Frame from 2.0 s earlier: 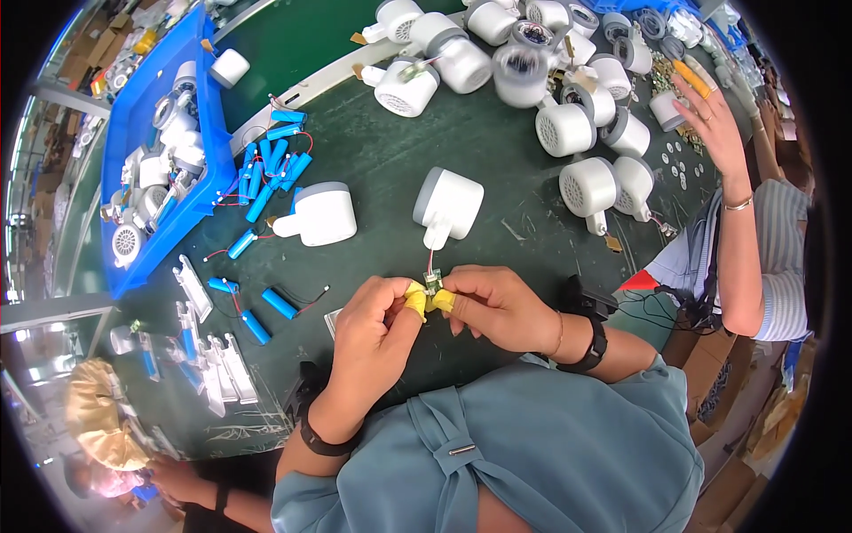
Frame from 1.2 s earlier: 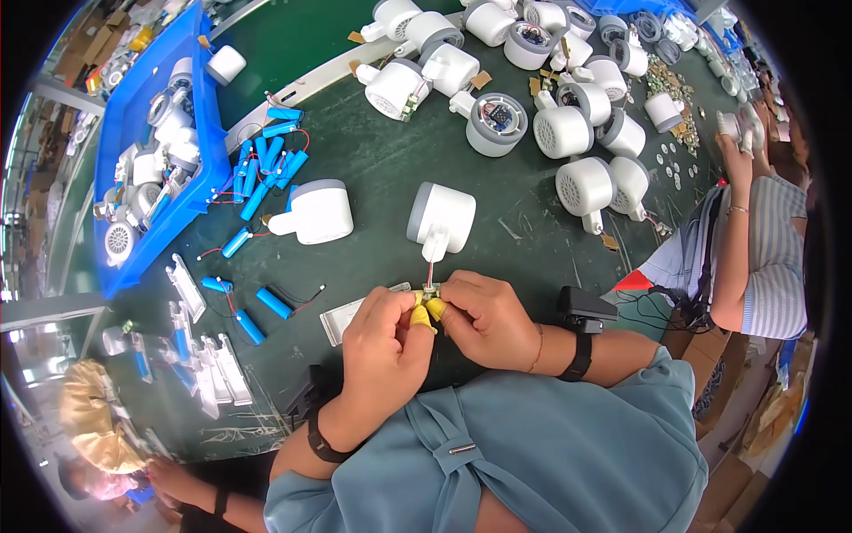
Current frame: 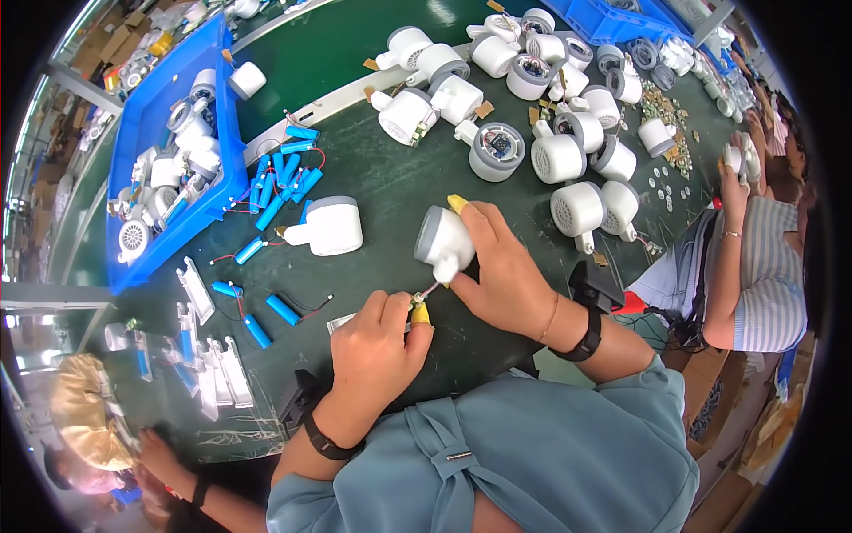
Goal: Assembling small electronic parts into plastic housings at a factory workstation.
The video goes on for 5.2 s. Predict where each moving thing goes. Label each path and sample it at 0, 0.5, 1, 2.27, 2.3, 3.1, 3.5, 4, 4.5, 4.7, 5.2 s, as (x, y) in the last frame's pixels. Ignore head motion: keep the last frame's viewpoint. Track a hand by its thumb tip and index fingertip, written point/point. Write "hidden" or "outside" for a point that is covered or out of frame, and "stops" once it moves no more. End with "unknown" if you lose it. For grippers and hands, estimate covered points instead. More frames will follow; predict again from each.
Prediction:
white fan head with grey rim: (446, 240) (465, 249) (504, 237) (455, 296) (449, 301) (116, 326) stops
white fan head with grey rim: (333, 225) (333, 225) (333, 225) (333, 225) (333, 225) (333, 225) (337, 207) (339, 207) (364, 241) (363, 243) (373, 247)
blue battery with wire: hidden hidden (402, 338) (372, 358) (361, 358) (142, 334) stops
blue battery with wire: (306, 209) (306, 209) (306, 209) (306, 209) (306, 209) (306, 209) (313, 243) (380, 281) (336, 323) (330, 322) (338, 334)
white plastic handle shell: (341, 324) (341, 324) (369, 319) (366, 360) (359, 367) (138, 333) stops
left hand: (417, 321)/(407, 305) (443, 339)/(436, 316) (345, 360)/(333, 311) (449, 344)/(453, 300) (442, 350)/(450, 307) (182, 328)/(172, 307) (288, 344)/(285, 316) (373, 309)/(358, 269) (343, 356)/(337, 325) (347, 328)/(326, 300) (329, 295)/(305, 279)
right hand: (454, 273)/(457, 205) (470, 281)/(480, 212) (480, 342)/(455, 326) (511, 232)/(498, 204) (509, 232)/(495, 204) (401, 298)/(368, 270) (353, 267)/(342, 242) (401, 238)/(401, 211) (419, 209)/(400, 231) (446, 238)/(416, 253) (421, 311)/(411, 315)

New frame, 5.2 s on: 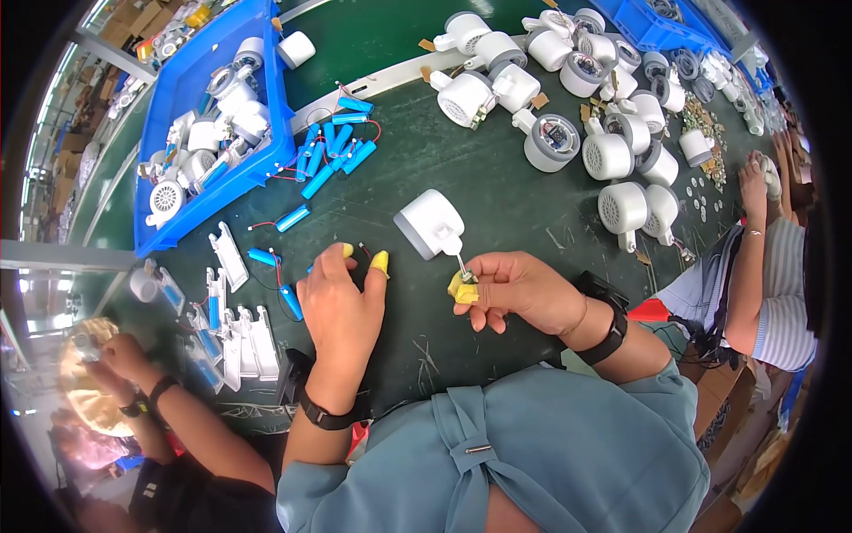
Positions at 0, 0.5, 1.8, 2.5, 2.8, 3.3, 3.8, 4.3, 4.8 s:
white fan head with grey rim: (429, 224) (427, 228) (428, 245) (426, 238) (428, 234) (434, 236) (434, 235) (433, 239) (448, 246)
blue battery with wire: (380, 311) (389, 324) (351, 317) hidden hidden hidden hidden hidden (420, 333)
left hand: (371, 271)/(348, 252) (402, 318)/(401, 300) (423, 339)/(425, 332) (422, 326)/(422, 298) (420, 318)/(421, 292) (432, 329)/(427, 297) (424, 317)/(428, 285) (436, 311)/(435, 292) (312, 341)/(288, 324)
right hand: (470, 293)/(457, 296) (468, 299)/(449, 310) (455, 326)/(454, 347) (443, 313)/(433, 312) (445, 307)/(436, 296) (451, 309)/(440, 295) (449, 313)/(441, 293) (444, 324)/(454, 310) (485, 320)/(489, 300)

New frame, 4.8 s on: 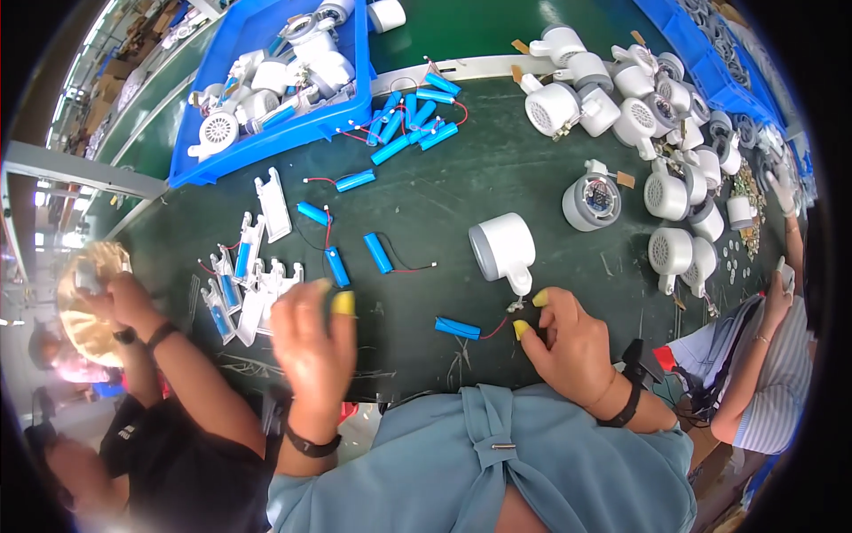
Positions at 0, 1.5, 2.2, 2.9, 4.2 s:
white fan head with grey rim: (502, 247) (499, 245) (493, 245) (163, 223) hidden
white fan head with grey rim: (591, 201) (591, 201) (591, 201) (591, 201) (572, 200)
blue battery with wire: (457, 328) (446, 334) (265, 303) (168, 278) hidden
white plastic handle shell: hidden (462, 331) (474, 353) (169, 271) hidden
white plastic handle shell: (273, 205) (273, 205) (273, 205) (273, 205) (313, 269)
left hand: (343, 315)/(324, 293) (455, 357)/(443, 308) (471, 341)/(480, 312) (150, 233)/(153, 229) (305, 318)/(279, 272)
right hand: (523, 327)/(532, 309) (509, 284)/(521, 217) (516, 283)/(507, 229) (504, 297)/(487, 279) (606, 218)/(611, 204)

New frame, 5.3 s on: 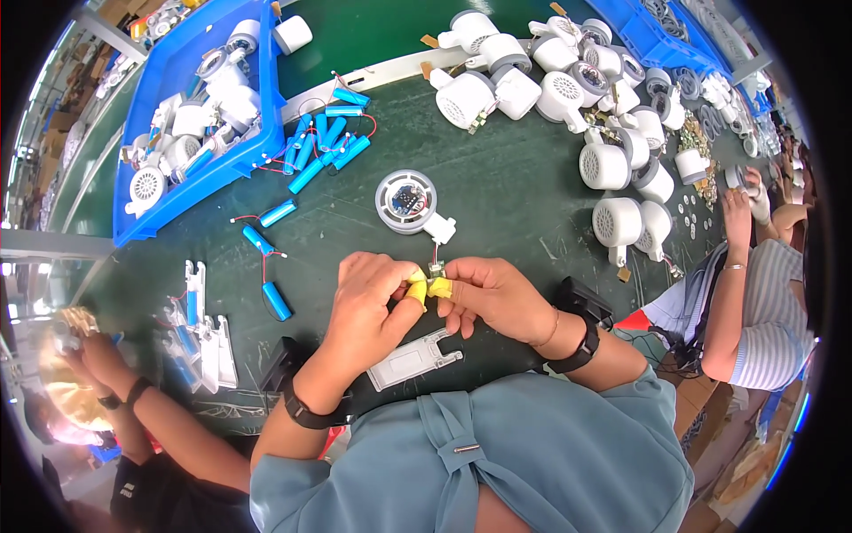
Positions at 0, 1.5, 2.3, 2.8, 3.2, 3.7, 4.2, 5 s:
white fan head with grey rim: (406, 201) (410, 208) (409, 209) (414, 212) (414, 212) (414, 212) (414, 227) (407, 256)
blue battery with wire: (313, 280) (313, 280) (313, 280) (313, 280) (365, 297) (388, 358) (366, 342) (420, 358)
white plastic handle shell: (411, 360) (411, 360) (411, 360) (411, 360) (391, 366) (375, 363) (374, 347) (436, 367)
left hand: (408, 294)/(414, 277) (416, 305)/(418, 289) (411, 290)/(419, 264) (383, 316)/(372, 272) (378, 393)/(358, 353) (380, 383)/(360, 348) (360, 376)/(336, 336) (440, 350)/(443, 321)
right hand: (445, 285)/(431, 292) (441, 292)/(437, 296) (444, 299)/(420, 288) (457, 294)/(446, 277) (390, 321)/(381, 297) (421, 356)/(405, 346) (418, 278)/(414, 221) (435, 242)/(409, 205)

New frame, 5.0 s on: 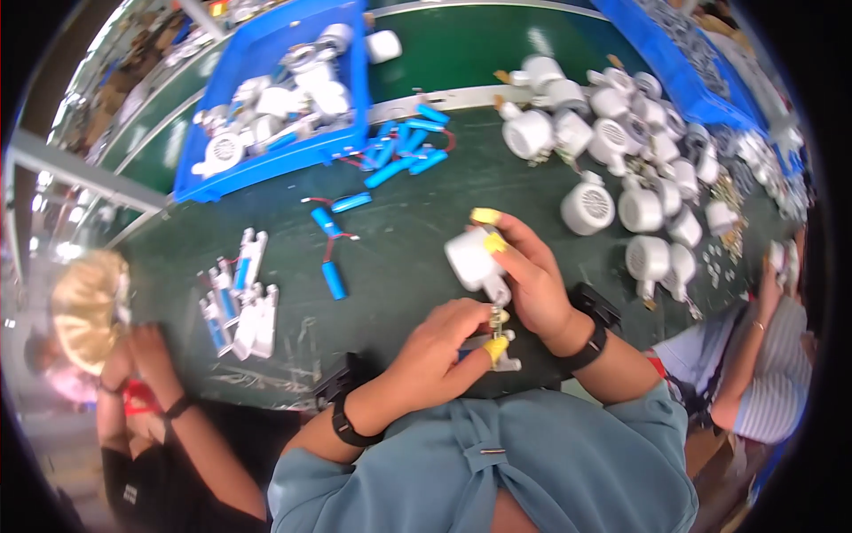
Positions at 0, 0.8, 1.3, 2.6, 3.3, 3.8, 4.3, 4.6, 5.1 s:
white fan head with grey rim: (474, 257) (170, 252) stops
white fan head with grille: (587, 208) (587, 208) (587, 208) (587, 208) (546, 240) (550, 232) (507, 213) stops
blue battery with wire: (465, 354) (269, 294) (196, 264) stops
blue battery with wire: (333, 280) (333, 280) (333, 280) (337, 283) (332, 303) (326, 312) hidden hidden hidden
white plastic handle shell: (487, 354) (200, 268) (199, 259) stops
white plastic handle shell: (248, 324) (248, 324) (323, 332) (432, 304) stops
white plastic handle shell: (265, 324) (265, 324) (336, 341) (435, 341) stops
left hand: (486, 348)/(492, 322) (189, 277)/(180, 274) (327, 363)/(316, 326) (340, 242)/(330, 228) (305, 274)/(309, 261) (333, 273)/(339, 256) (415, 270)/(427, 256) (441, 275)/(449, 265) (445, 280)/(451, 269)
right hand: (497, 251)/(477, 217) (462, 305)/(448, 283) (464, 335)/(448, 310) (497, 340)/(489, 311) (542, 263)/(531, 223) (500, 237)/(478, 237) (476, 267)/(473, 279) (482, 270)/(469, 274) (474, 281)/(464, 286)

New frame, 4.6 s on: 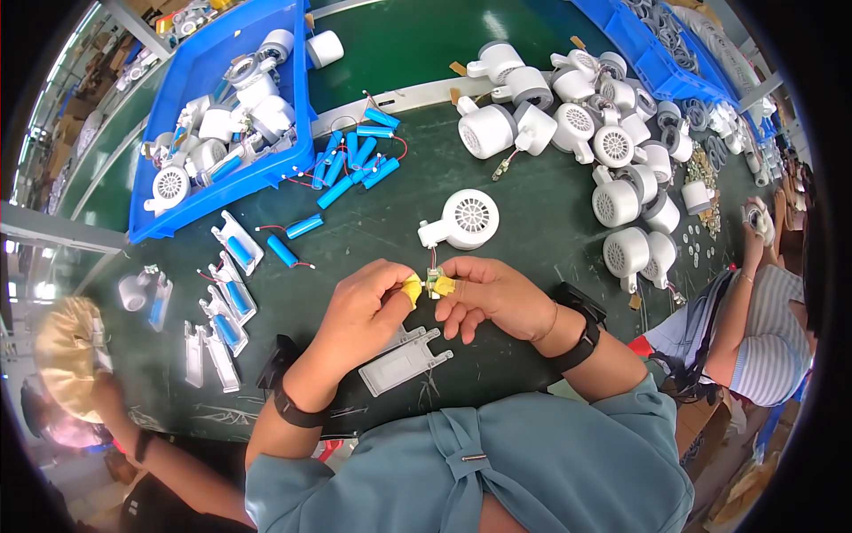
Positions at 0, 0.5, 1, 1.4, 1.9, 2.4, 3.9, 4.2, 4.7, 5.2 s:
white fan head with grille: (469, 219) (468, 218) (465, 225) (456, 235) (471, 218) (480, 211) (463, 225) (465, 226) stops
blue battery with wire: hidden hidden hidden hidden hidden (395, 316) hidden hidden (339, 292) (367, 270)
white plastic handle shell: (397, 338) (397, 338) (397, 338) (397, 338) hidden hidden hidden hidden (334, 314) (333, 323)
left hand: (401, 293)/(409, 282) (407, 298)/(412, 285) (401, 302)/(408, 290) (394, 312)/(404, 303) (408, 297)/(419, 277) (416, 302)/(422, 270) (383, 289)/(391, 265) (385, 294)/(394, 266) (325, 348)/(309, 293) (333, 349)/(294, 298)
right hand: (445, 284)/(432, 287) (438, 295)/(428, 301) (438, 301)/(425, 303) (435, 312)/(429, 312) (444, 293)/(433, 282) (445, 283)/(436, 273) (449, 263)/(477, 199) (450, 263)/(479, 201) (412, 308)/(387, 276) (401, 283)/(388, 267)

